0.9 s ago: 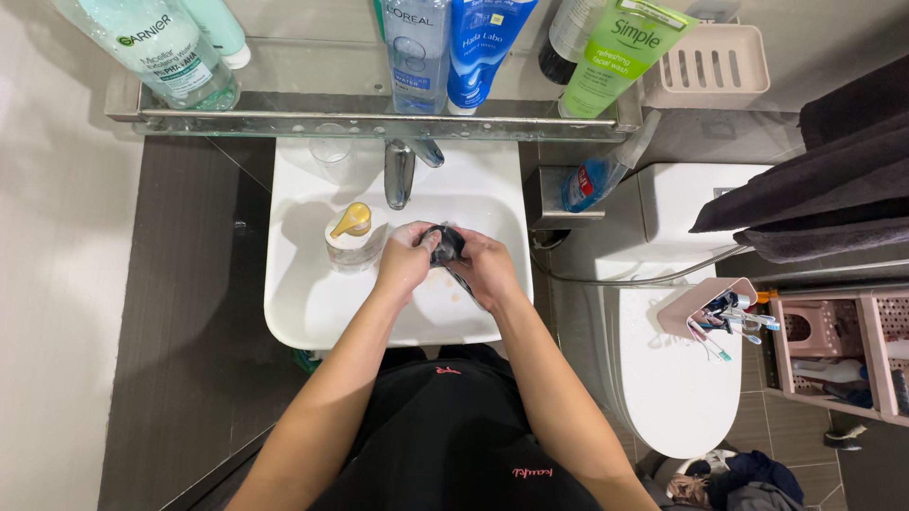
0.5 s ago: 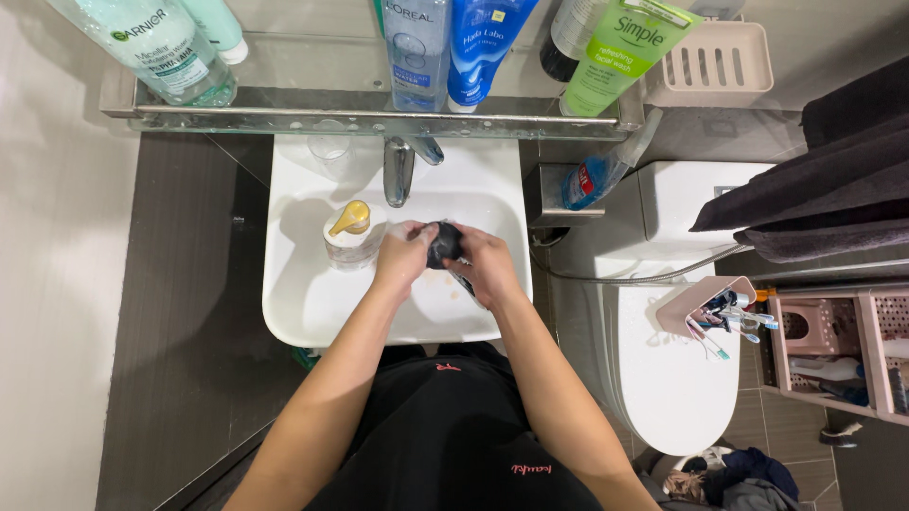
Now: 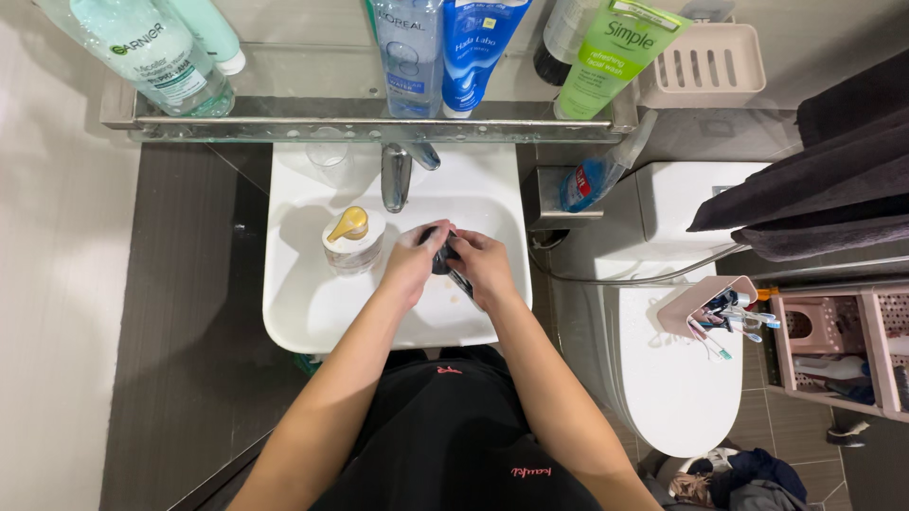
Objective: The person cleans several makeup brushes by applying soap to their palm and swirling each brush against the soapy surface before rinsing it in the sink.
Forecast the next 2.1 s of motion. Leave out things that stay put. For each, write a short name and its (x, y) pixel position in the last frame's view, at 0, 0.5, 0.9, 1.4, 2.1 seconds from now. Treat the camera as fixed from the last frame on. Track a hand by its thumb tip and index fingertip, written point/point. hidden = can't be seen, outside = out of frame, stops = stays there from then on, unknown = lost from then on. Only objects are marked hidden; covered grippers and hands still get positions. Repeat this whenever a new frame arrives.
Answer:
left hand: (439, 227)/(449, 226) (440, 238)/(449, 226) (432, 235)/(437, 222) (433, 245)/(434, 226) (439, 249)/(444, 243)

